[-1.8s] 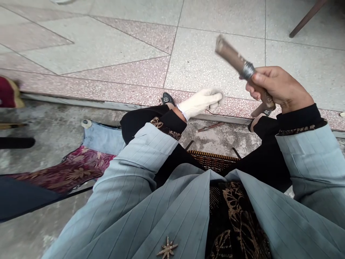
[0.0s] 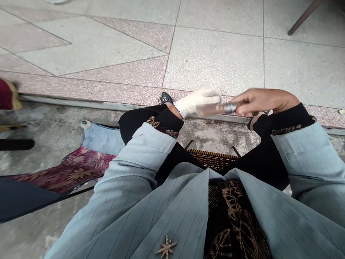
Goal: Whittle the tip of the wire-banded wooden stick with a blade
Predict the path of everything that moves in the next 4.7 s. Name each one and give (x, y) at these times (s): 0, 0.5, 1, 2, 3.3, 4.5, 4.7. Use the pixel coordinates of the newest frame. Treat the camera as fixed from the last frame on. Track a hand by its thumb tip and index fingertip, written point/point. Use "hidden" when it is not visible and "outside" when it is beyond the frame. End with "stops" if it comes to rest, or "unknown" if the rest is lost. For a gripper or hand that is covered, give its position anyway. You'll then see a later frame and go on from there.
wire-banded forked wooden stick: (230, 109) (235, 76) (231, 85) hidden (240, 74) (230, 124) (234, 88)
left hand: (222, 101)/(218, 106) (224, 109)/(221, 115) (218, 92)/(214, 96) (220, 93)/(217, 96) (223, 104)/(218, 108) (220, 116)/(214, 119) (224, 99)/(219, 104)
right hand: (233, 116)/(235, 111) (229, 85)/(236, 87) (229, 93)/(233, 94) unknown

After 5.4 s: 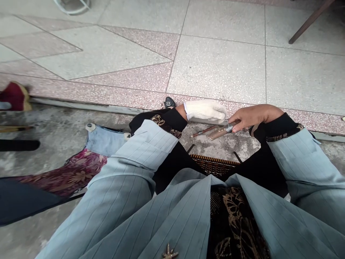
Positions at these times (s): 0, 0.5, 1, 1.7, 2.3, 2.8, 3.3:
wire-banded forked wooden stick: (242, 85) (245, 77) (234, 125) (235, 103) (250, 75) (235, 105) (235, 103)
left hand: (224, 121)/(220, 122) (230, 111)/(226, 116) (224, 117)/(219, 121) (226, 112)/(222, 115) (230, 110)/(225, 115) (225, 110)/(221, 114) (226, 100)/(222, 106)

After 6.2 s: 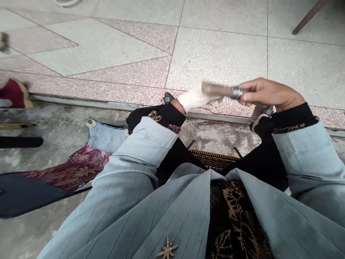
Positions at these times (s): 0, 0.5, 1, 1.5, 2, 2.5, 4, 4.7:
wire-banded forked wooden stick: (237, 94) (236, 86) (236, 97) (243, 76) (242, 97) hidden (233, 83) (231, 84)
thin metal wire: (216, 108) (216, 109) (217, 109) (221, 111) (221, 108) (222, 107) (224, 92) (224, 91)
left hand: (223, 95)/(220, 100) (228, 107)/(223, 113) (229, 99)/(223, 105) (231, 109)/(227, 115) (228, 105)/(227, 112) (225, 104)/(227, 108) (223, 91)/(225, 93) (226, 84)/(220, 88)
right hand: (234, 104)/(238, 101) (238, 93)/(239, 94) (234, 105)/(235, 103) (240, 83)/(243, 86) (242, 102)/(247, 102) unknown

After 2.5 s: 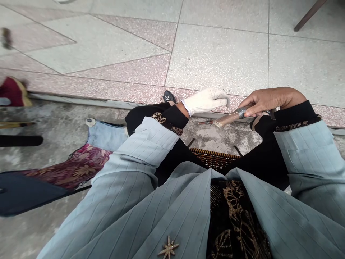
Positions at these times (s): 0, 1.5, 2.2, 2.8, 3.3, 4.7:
wire-banded forked wooden stick: hidden (234, 81) (231, 82) (232, 79) (237, 76) (237, 102)
thin metal wire: (222, 105) (224, 90) (224, 89) (223, 85) (224, 90) (225, 96)
left hand: (225, 102)/(227, 106) (224, 89)/(225, 91) (226, 82)/(220, 86) (225, 75)/(222, 85) (229, 82)/(224, 90) (223, 96)/(222, 98)

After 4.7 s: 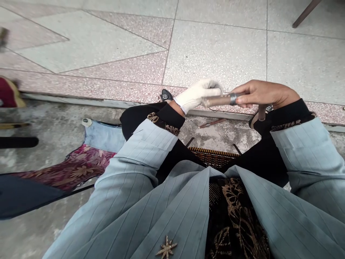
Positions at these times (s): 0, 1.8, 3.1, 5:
wire-banded forked wooden stick: (234, 99) (233, 118) (236, 84) (234, 118)
thin metal wire: (222, 94) hidden (221, 101) (223, 106)
left hand: (220, 94)/(219, 96) (223, 112)/(221, 112) (225, 99)/(222, 102) (223, 109)/(222, 109)
right hand: (230, 106)/(232, 105) (234, 119)/(240, 114) (235, 91)/(238, 93) (234, 113)/(231, 111)

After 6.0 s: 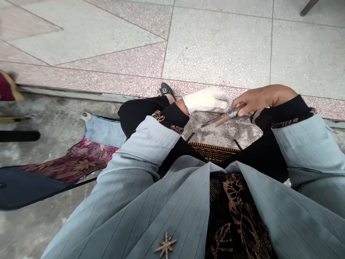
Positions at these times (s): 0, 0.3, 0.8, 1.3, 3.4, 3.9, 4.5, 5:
wire-banded forked wooden stick: (233, 113) (249, 58) (238, 73) (242, 80) (243, 73) (238, 83) (245, 60) (246, 62)
thin metal wire: (226, 106) (223, 94) (224, 100) (221, 96) (221, 96) (225, 100) (221, 97) (225, 96)
left hand: (226, 108)/(226, 110) (231, 89)/(227, 95) (228, 101)/(228, 104) (226, 91)/(225, 96) (232, 93)/(226, 98) (232, 104)/(227, 105) (228, 94)/(226, 98) (230, 100)/(227, 102)
right hand: (233, 109)/(220, 101) (247, 67)/(245, 69) (237, 81)/(242, 79) (237, 93)/(240, 95) (239, 83)/(244, 86) (236, 90)/(244, 90) (239, 63)/(244, 74) (237, 70)/(246, 75)

